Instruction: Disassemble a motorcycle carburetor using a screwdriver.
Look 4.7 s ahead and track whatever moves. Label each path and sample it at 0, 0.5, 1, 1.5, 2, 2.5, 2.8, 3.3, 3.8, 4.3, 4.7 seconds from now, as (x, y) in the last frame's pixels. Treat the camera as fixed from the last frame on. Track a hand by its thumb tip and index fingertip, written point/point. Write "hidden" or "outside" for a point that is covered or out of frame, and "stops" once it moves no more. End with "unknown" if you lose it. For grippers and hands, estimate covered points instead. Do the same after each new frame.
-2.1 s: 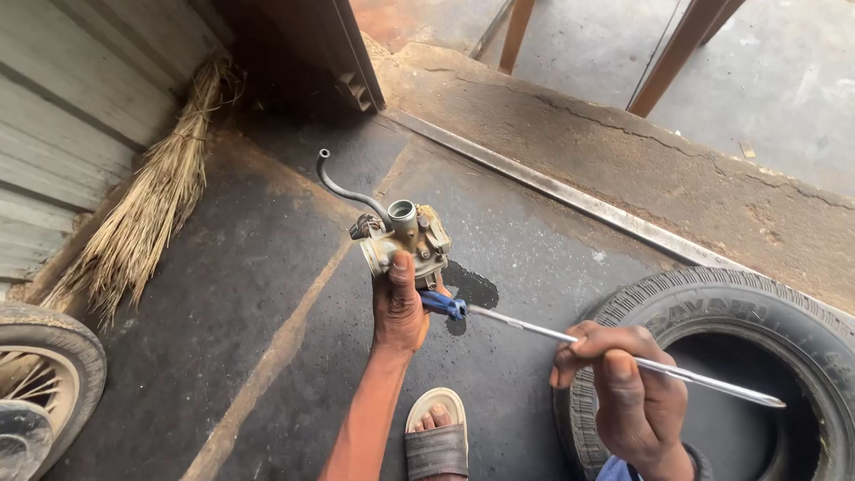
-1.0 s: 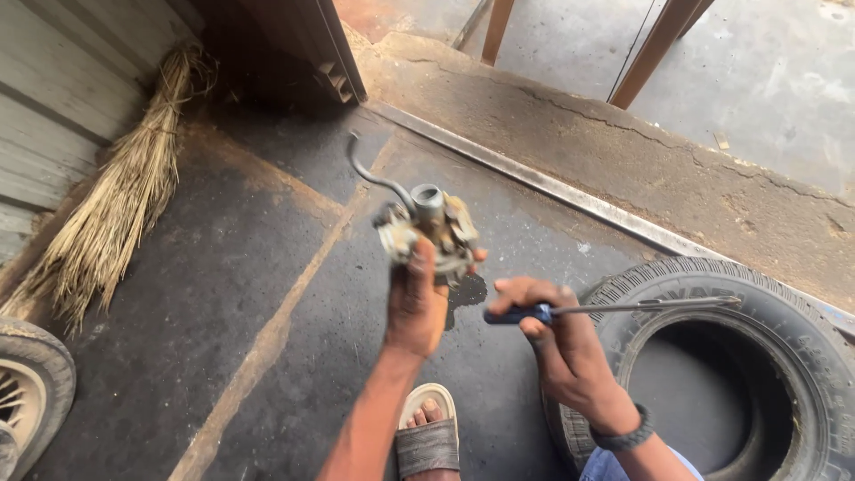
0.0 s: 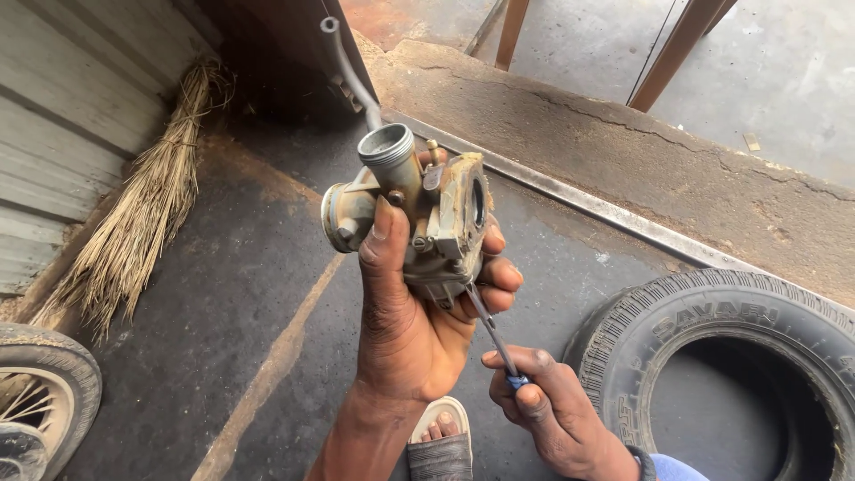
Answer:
metal carburetor with grey hose: (414, 214) (431, 224) (448, 197) (463, 205) (428, 216) (470, 225) (478, 234) (439, 230) (437, 234) (425, 237) (435, 239)
blue-handled screwdriver: (497, 342) (515, 345) (523, 337) (541, 331) (521, 325) (536, 319) (532, 325) (504, 311) (499, 310) stops
left hand: (375, 215)/(470, 202) (408, 230)/(494, 235) (428, 199)/(499, 194) (446, 214)/(523, 207) (416, 226)/(475, 199) (475, 249)/(502, 216) (479, 261)/(508, 226) (444, 254)/(478, 234) (440, 253)/(466, 230) (429, 255)/(458, 231) (438, 260)/(465, 238)
right hand: (529, 389)/(488, 355) (539, 395)/(508, 373) (563, 364)/(510, 341) (569, 378)/(522, 362) (541, 382)/(524, 348) (532, 372)/(513, 351) (550, 355)/(507, 332) (500, 352)/(476, 329) (497, 358)/(482, 327) (488, 355)/(489, 329) (493, 354)/(481, 333)

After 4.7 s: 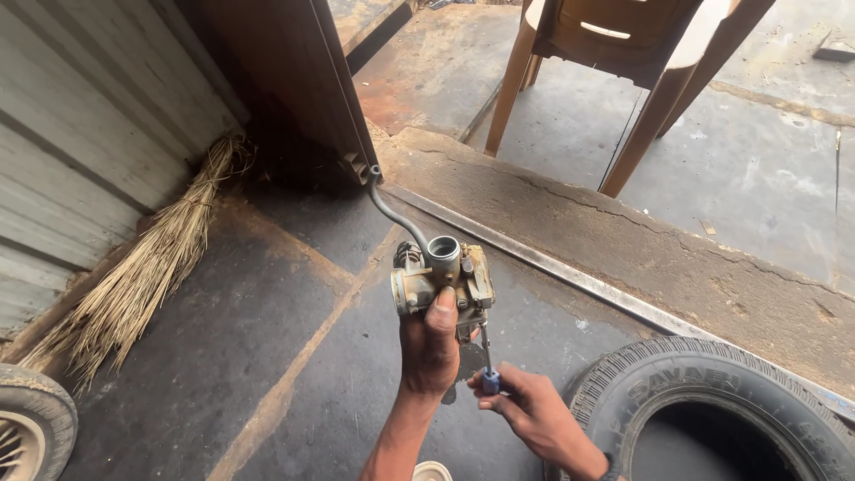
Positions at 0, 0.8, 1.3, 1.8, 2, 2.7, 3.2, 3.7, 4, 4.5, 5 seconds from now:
metal carburetor with grey hose: (442, 282) (433, 281) (419, 282) (424, 280) (423, 278) (452, 293) (455, 295) (463, 297) (461, 296) (459, 296) (466, 297)
blue-handled screwdriver: (488, 361) (486, 355) (476, 358) (484, 360) (487, 361) (573, 293) (569, 276) (559, 276) stops
small silver screw: hidden hidden (467, 318) (469, 316) (470, 314) (492, 322) (495, 324) (503, 329) stops
left hand: (445, 298)/(466, 284) (439, 298)/(455, 275) (422, 301)/(440, 279) (426, 297)/(445, 283) (426, 294)/(448, 286) (462, 310)/(476, 304) (465, 313)/(478, 308) (473, 311)/(487, 304) (469, 310)/(489, 311) (469, 310)/(484, 301) (474, 313)/(486, 299)
right hand: (483, 400)/(472, 380) (489, 395)/(475, 371) (470, 399)/(489, 378) (463, 405)/(479, 378) (460, 400)/(486, 392) (495, 336)/(489, 315) (502, 336)/(494, 325) (501, 338)/(503, 326) (505, 339)/(504, 317) (504, 338)/(505, 314) (512, 335)/(508, 323)

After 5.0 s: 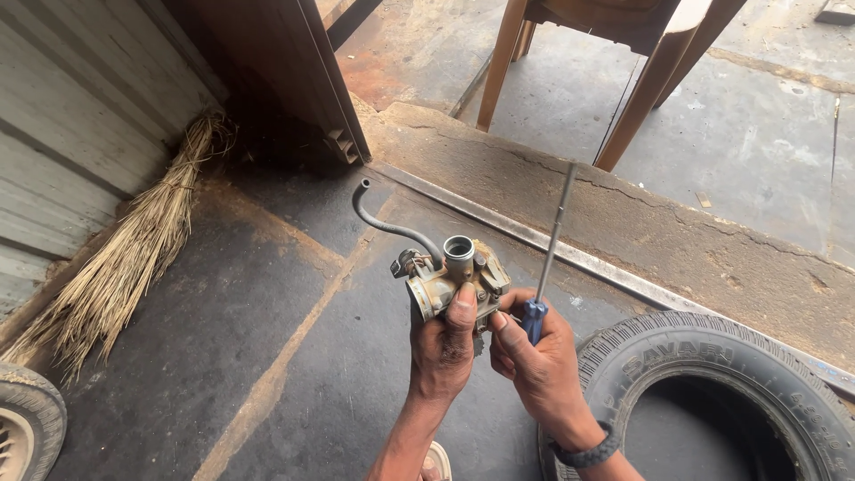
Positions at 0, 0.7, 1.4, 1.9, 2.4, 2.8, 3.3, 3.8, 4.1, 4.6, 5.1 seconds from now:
metal carburetor with grey hose: (456, 281) (465, 283) (463, 284) (461, 283) (461, 284) (458, 283) (457, 282) (459, 279) (461, 280) (445, 280) (433, 283)
blue-handled screwdriver: (549, 258) (540, 255) (538, 258) (521, 258) (521, 255) (521, 256) (514, 259) (521, 255) (523, 255) (488, 326) (515, 278)
small silver screw: (497, 310) (501, 316) (500, 315) (494, 314) (497, 312) (493, 313) (493, 315) hidden hidden hidden (492, 408)
left hand: (463, 297)/(476, 282) (470, 300)/(480, 279) (469, 299)/(475, 286) (468, 295)/(475, 281) (469, 297)/(475, 284) (465, 297)/(474, 288) (465, 296)/(468, 285) (465, 291)/(476, 285) (466, 291)/(475, 283) (441, 293)/(437, 265) (403, 273)/(415, 255)
right hand: (504, 318)/(500, 306) (501, 327)/(503, 317) (498, 326)/(506, 324) (500, 324)/(501, 319) (499, 319)/(498, 322) (497, 323)/(493, 317) (492, 324)/(496, 320) (494, 322)/(501, 318) (498, 317)/(498, 316) (480, 339)/(484, 344) (527, 308)/(502, 300)

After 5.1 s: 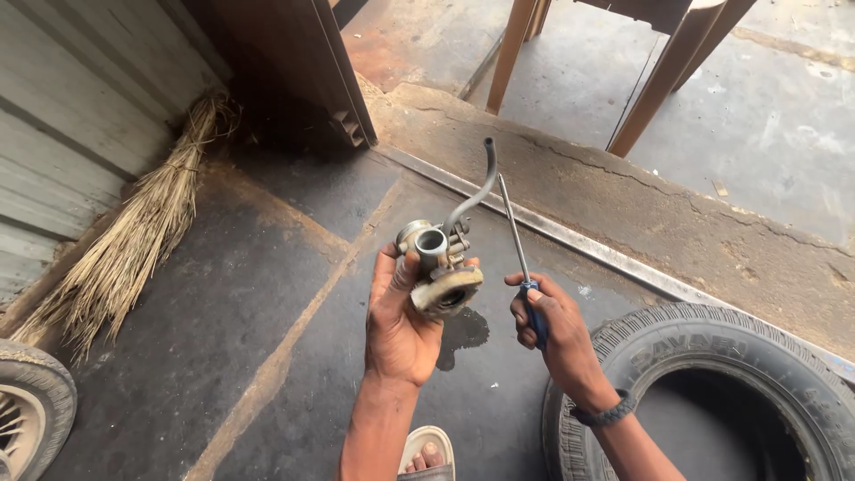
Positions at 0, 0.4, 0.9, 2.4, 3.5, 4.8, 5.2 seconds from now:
metal carburetor with grey hose: (438, 267) (415, 262) (396, 248) (378, 246) (491, 353) (496, 385) (517, 382)
blue-handled screwdriver: (522, 262) (526, 274) (500, 316) (465, 337) (604, 257) (657, 270) (604, 268)
left hand: (407, 257)/(419, 238) (325, 258)/(425, 232) (328, 283)/(411, 223) (396, 272)/(384, 227) (504, 396)/(488, 285) (502, 425)/(497, 341) (527, 437)/(515, 339)
right hand: (534, 293)/(509, 284) (539, 311)/(515, 295) (523, 350)/(498, 341) (505, 370)/(473, 369) (587, 279)/(579, 265) (700, 265)/(648, 281) (590, 277)/(563, 283)

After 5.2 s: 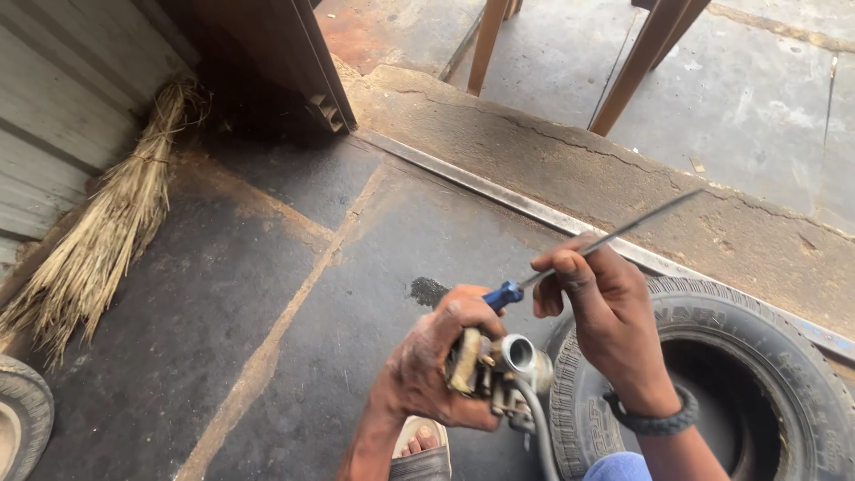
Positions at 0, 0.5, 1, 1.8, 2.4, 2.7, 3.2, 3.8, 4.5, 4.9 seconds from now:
metal carburetor with grey hose: (498, 371) (411, 278) (377, 173) (385, 175) (382, 187) (385, 185) (397, 191) (407, 189) (404, 193) (399, 190)
blue-handled screwdriver: (581, 253) (572, 244) (473, 297) (478, 325) (480, 332) (483, 337) (482, 336) (482, 319) (475, 332) (493, 320)
left hand: (510, 426)/(495, 328) (432, 314)/(402, 238) (406, 199)/(365, 134) (411, 208)/(361, 138) (408, 210)/(360, 141) (408, 215)/(377, 161) (407, 219)/(389, 160) (409, 219)/(410, 166) (400, 234)/(416, 167) (411, 224)/(412, 181)
right hand: (568, 263)/(542, 270) (581, 265)/(559, 263) (507, 353)/(475, 316) (523, 358)/(472, 339) (522, 360)/(471, 341) (521, 359)/(470, 340) (525, 372)/(476, 345) (509, 371)/(493, 321) (515, 389)/(482, 340) (499, 367)/(511, 316)

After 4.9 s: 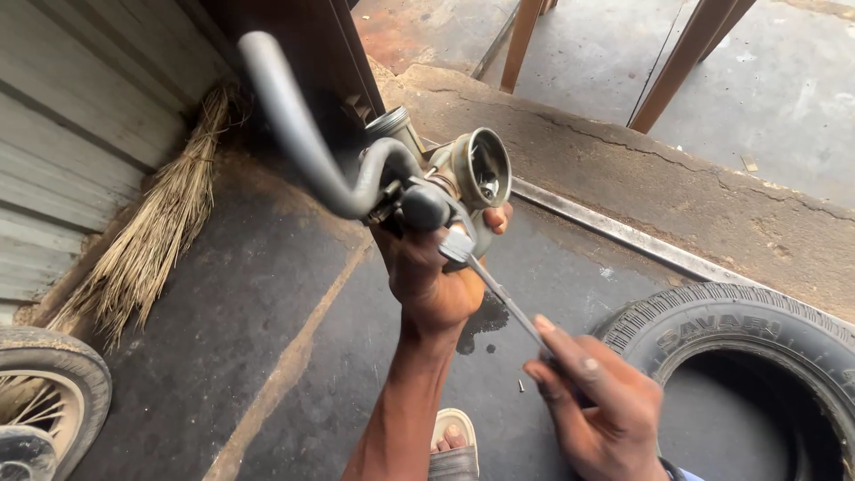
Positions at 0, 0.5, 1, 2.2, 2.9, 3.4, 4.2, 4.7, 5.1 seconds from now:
metal carburetor with grey hose: (434, 191) (394, 199) (400, 198) (431, 218) (419, 213) (410, 214) (407, 207) stops
blue-handled screwdriver: (525, 323) (508, 328) (510, 308) (491, 321) (484, 303) (510, 283) (487, 297) stops
left hand: (445, 225)/(446, 182) (420, 209)/(364, 164) (433, 216)/(383, 185) (468, 250)/(418, 194) (450, 234)/(408, 189) (439, 230)/(404, 194) (438, 219)/(390, 187) stops
right hand: (530, 371)/(544, 320) (520, 384)/(525, 348) (533, 353)/(526, 339) (499, 338)/(482, 331) (499, 341)/(475, 327) (518, 325)/(506, 302) (506, 332)/(484, 314) stops

